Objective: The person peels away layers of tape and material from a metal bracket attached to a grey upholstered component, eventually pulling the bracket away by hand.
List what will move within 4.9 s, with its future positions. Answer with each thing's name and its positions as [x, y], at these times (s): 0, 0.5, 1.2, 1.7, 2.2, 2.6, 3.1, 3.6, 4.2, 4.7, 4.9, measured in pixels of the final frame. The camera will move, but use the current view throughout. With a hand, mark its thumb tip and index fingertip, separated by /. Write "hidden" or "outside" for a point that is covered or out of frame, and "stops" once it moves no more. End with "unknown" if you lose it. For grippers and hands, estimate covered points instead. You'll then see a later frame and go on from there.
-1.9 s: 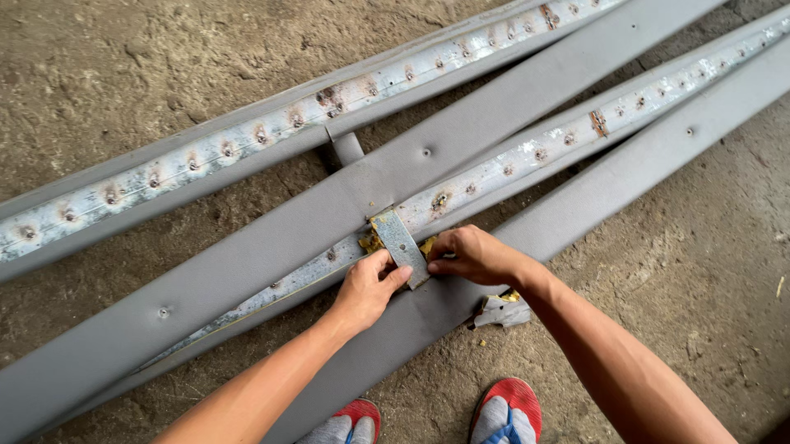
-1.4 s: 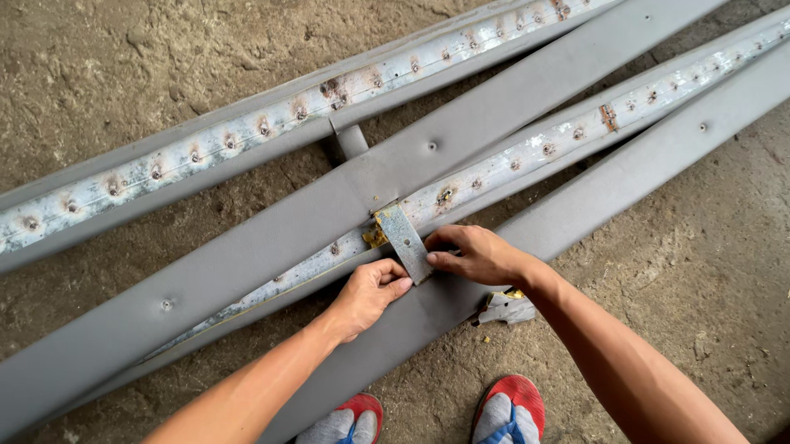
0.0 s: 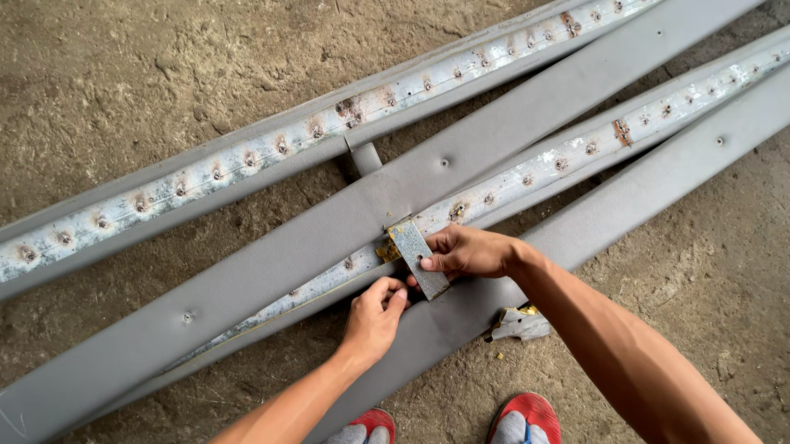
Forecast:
left hand: [404, 290]/[403, 291] [404, 253]/[401, 241] [407, 245]/[401, 252] [393, 236]/[412, 237] [399, 237]/[401, 248] [379, 245]/[392, 253] [401, 254]/[396, 238] [427, 292]/[428, 284] [418, 270]/[411, 249] [428, 285]/[430, 265] [427, 284]/[430, 271]
right hand: [419, 265]/[412, 275] [420, 268]/[440, 268] [426, 262]/[425, 256] [428, 259]/[429, 248] [428, 259]/[428, 248] [433, 260]/[432, 248] [429, 256]/[421, 254] [428, 253]/[421, 240] [420, 264]/[437, 269] [429, 266]/[446, 265] [435, 265]/[447, 264]

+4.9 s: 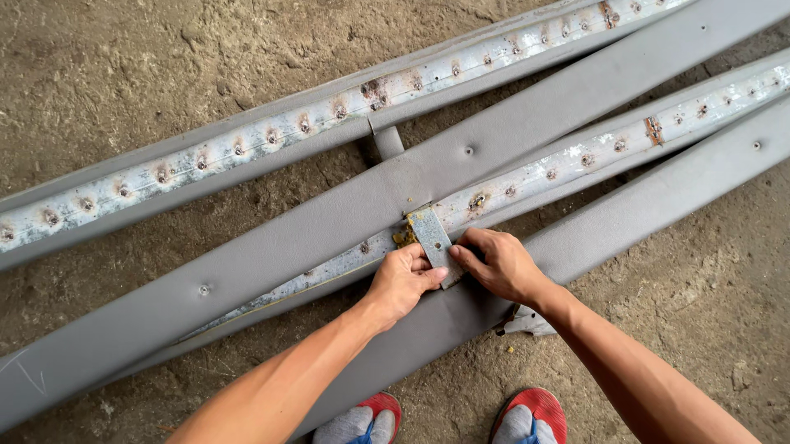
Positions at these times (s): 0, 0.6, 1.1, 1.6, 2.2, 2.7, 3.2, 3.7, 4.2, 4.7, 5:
left hand: [444, 271]/[448, 258] [443, 284]/[441, 267] [449, 286]/[444, 279] [439, 272]/[430, 286] [435, 271]/[429, 273] [420, 251]/[425, 269] [431, 243]/[436, 239] [435, 267]/[425, 274] [450, 286]/[442, 277] [449, 285]/[438, 280] [434, 244]/[435, 238]
right hand: [454, 252]/[465, 251] [454, 272]/[465, 261] [449, 260]/[444, 252] [451, 258]/[460, 255] [435, 230]/[437, 231] [424, 222]/[453, 248] [453, 239]/[466, 250] [437, 249]/[435, 233] [443, 249]/[458, 255] [448, 259]/[453, 256] [449, 262]/[473, 267]

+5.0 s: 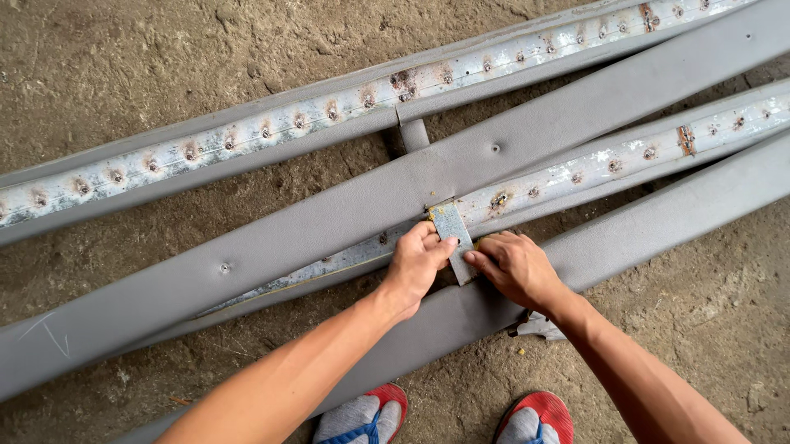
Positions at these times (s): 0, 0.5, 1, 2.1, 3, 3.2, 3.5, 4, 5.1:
left hand: [455, 237]/[455, 231] [452, 236]/[451, 242] [446, 212]/[445, 230] [426, 218]/[439, 225] [461, 267]/[468, 265] [461, 267]/[453, 272] [455, 263]/[443, 260] [434, 243]/[439, 247] [440, 248]/[444, 256]
right hand: [468, 256]/[492, 264] [478, 243]/[481, 240] [478, 250]/[480, 243] [479, 243]/[482, 238] [474, 247]/[467, 236] [471, 258]/[474, 257] [468, 267]/[466, 263] [458, 233]/[447, 249] [457, 249]/[451, 259]

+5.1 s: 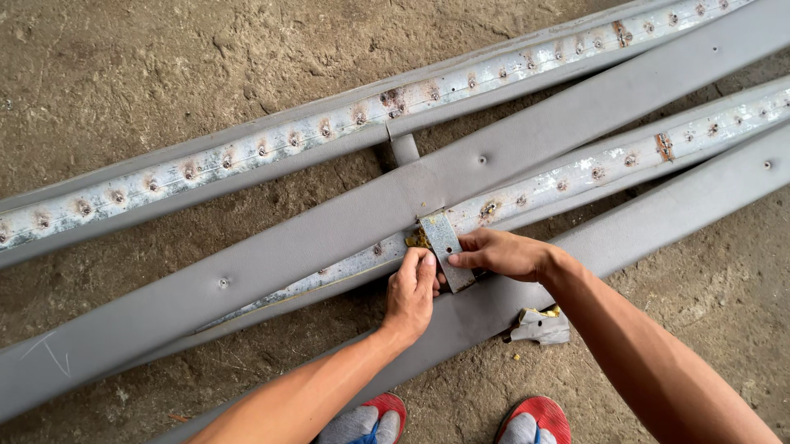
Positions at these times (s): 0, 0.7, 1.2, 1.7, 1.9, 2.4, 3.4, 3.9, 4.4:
left hand: [431, 255]/[436, 263] [441, 255]/[446, 256] [451, 283]/[458, 261] [451, 279]/[445, 277] [451, 277]/[439, 280] [455, 273]/[453, 250] [451, 265]/[437, 280] [447, 280]/[456, 277] [444, 277]/[449, 271]
right hand: [448, 255]/[443, 266] [446, 264]/[475, 263] [472, 241]/[473, 244] [468, 254]/[461, 254] [469, 258]/[452, 250] [456, 267]/[468, 268] [466, 284]/[455, 267] [467, 256]/[464, 254] [474, 266]/[456, 242]

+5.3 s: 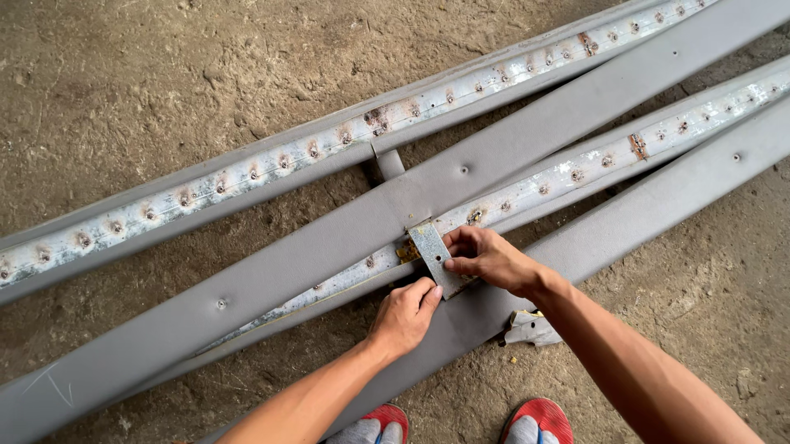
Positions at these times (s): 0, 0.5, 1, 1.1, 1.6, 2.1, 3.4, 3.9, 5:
left hand: [440, 287]/[431, 297] [440, 288]/[429, 298] [434, 271]/[430, 254] [436, 269]/[437, 255] [434, 273]/[427, 289] [450, 296]/[442, 299] [455, 291]/[450, 281] [450, 287]/[453, 281] [445, 286]/[444, 290]
right hand: [446, 264]/[443, 254] [443, 264]/[460, 275] [447, 261]/[458, 261] [447, 261]/[449, 250] [441, 253]/[458, 264] [447, 275]/[455, 271] [478, 238]/[470, 240] [473, 241]/[467, 245] [460, 262]/[459, 255]

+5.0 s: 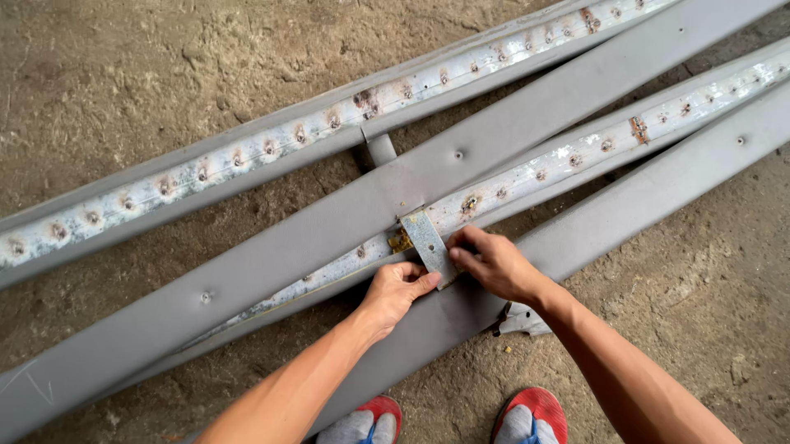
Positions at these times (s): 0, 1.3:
left hand: [438, 275]/[436, 279] [438, 316]/[426, 294]
right hand: [453, 251]/[452, 244] [507, 335]/[504, 313]

